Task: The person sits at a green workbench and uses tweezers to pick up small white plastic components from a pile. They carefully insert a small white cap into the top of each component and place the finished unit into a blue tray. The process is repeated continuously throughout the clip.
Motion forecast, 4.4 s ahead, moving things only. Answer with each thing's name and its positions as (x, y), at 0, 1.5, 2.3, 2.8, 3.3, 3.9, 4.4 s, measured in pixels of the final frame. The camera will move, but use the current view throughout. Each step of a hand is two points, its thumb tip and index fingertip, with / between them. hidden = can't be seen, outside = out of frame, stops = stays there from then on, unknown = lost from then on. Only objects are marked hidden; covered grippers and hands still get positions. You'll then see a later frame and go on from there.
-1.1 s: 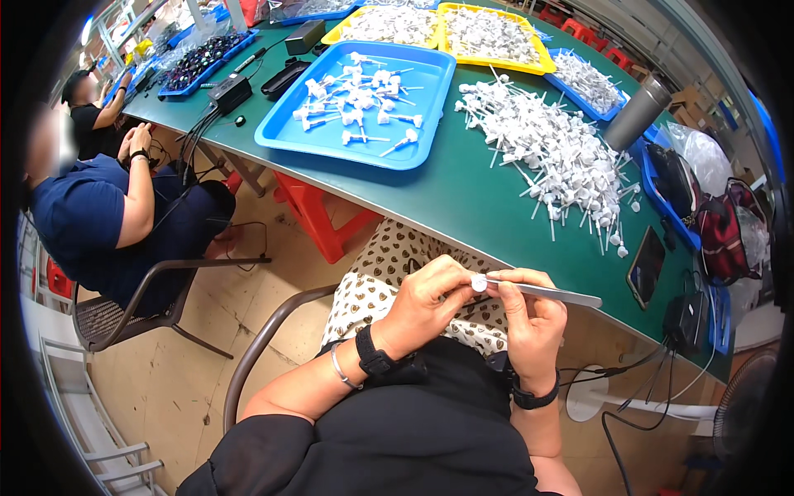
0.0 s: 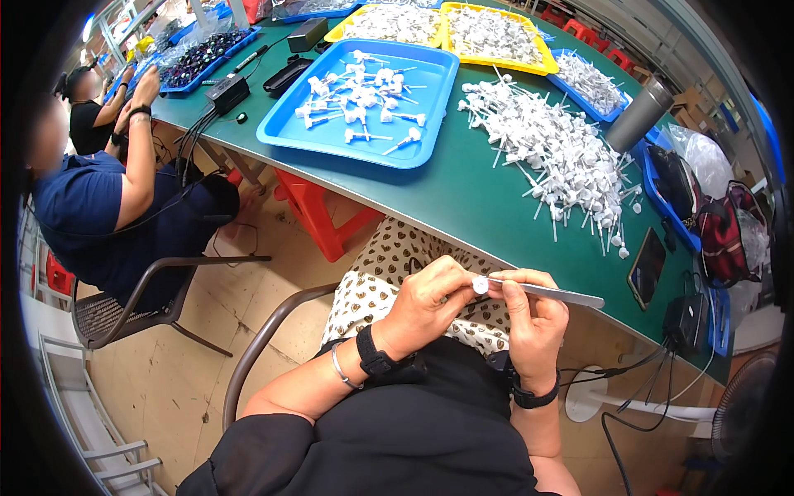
metal tweezers: (547, 293) (548, 295) (542, 298) (542, 299) (542, 299) (524, 312) (553, 291)
right hand: (507, 283)/(504, 278) (504, 286)/(503, 277) (498, 289)/(497, 281) (500, 287)/(498, 280) (498, 286)/(496, 281) (484, 293)/(488, 287) (517, 281)/(518, 267)

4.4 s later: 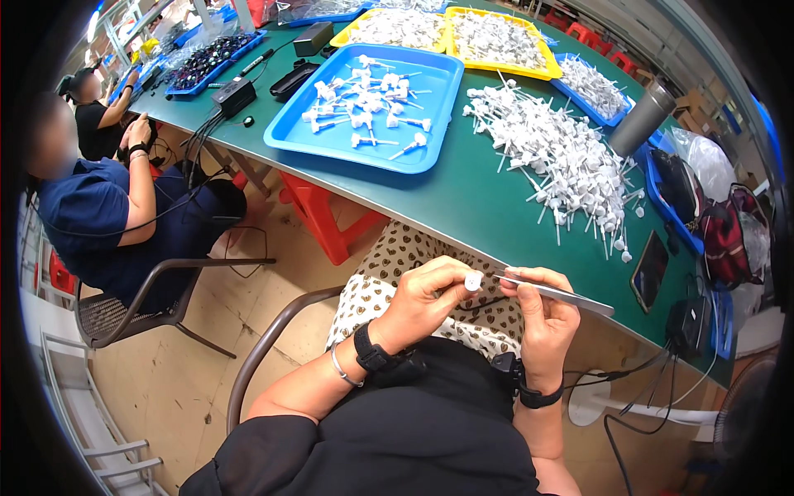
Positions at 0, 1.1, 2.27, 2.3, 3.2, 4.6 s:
metal tweezers: (556, 294) (630, 291) (540, 303) (540, 305) (577, 288) (542, 301)
white plastic stemmed component: hidden hidden (477, 288) (477, 288) (485, 263) (476, 287)
left hand: (470, 283)/(477, 276) (535, 185)/(523, 180) (477, 296)/(483, 288) (477, 297)/(481, 290) (487, 272)/(496, 288) (479, 297)/(484, 288)
right hand: (519, 284)/(521, 270) (608, 274)/(608, 263) (495, 295)/(498, 281) (494, 296)/(497, 281) (550, 277)/(549, 264) (497, 292)/(499, 282)

